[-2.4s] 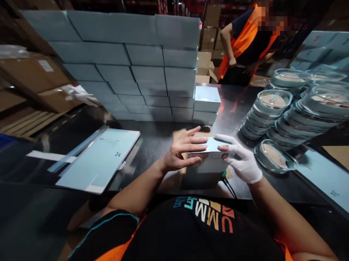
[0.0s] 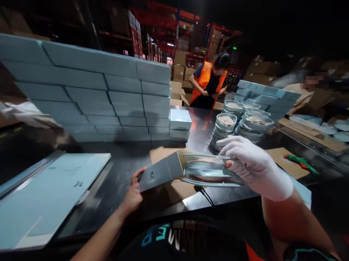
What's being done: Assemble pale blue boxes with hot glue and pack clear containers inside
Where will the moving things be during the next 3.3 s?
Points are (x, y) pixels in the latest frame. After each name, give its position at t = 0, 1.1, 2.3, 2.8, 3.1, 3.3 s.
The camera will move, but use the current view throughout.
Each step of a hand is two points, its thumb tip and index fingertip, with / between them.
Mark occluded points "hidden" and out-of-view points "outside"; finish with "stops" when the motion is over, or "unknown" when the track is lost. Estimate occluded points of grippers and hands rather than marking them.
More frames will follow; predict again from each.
pale blue box: hidden (167, 175) (172, 170) (169, 172) (167, 173) (167, 174)
green hot glue gun: (198, 188) (188, 165) hidden hidden (199, 160) (195, 167)
right hand: (216, 158)/(216, 166) (187, 163)/(188, 156) unknown

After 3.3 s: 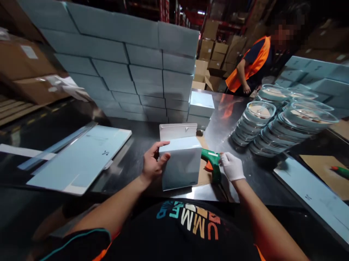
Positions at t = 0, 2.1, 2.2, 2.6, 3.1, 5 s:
pale blue box: (181, 161) (205, 95) stops
green hot glue gun: (212, 161) (219, 157) (219, 157) (219, 157) (219, 157) hidden
pale blue box: hidden (92, 158) (88, 144) (167, 147) (190, 158) (186, 157)
left hand: (171, 152)/(169, 145) (94, 139)/(73, 143) (93, 128)/(77, 130) (156, 142)/(156, 143) unknown
right hand: (216, 150)/(215, 156) (215, 115)/(219, 111) (209, 138)/(210, 130) (196, 139)/(192, 127) (202, 150)/(201, 132) unknown

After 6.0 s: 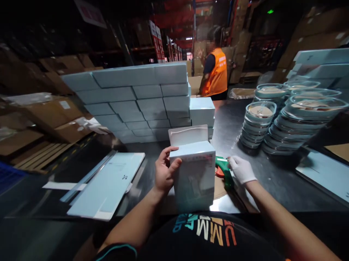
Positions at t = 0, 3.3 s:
pale blue box: (194, 174) (189, 180)
clear lidded container: (317, 108) (188, 165)
left hand: (182, 158)/(178, 150) (178, 182)/(171, 160)

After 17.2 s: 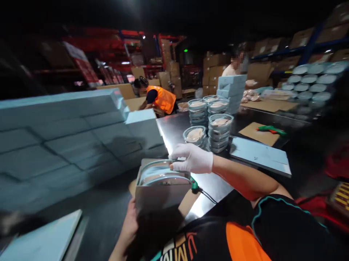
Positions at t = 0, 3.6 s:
pale blue box: (162, 203) (151, 202)
left hand: (153, 209)/(142, 197) (135, 202)/(133, 194)
right hand: (168, 163)/(171, 162) (160, 173)/(159, 167)

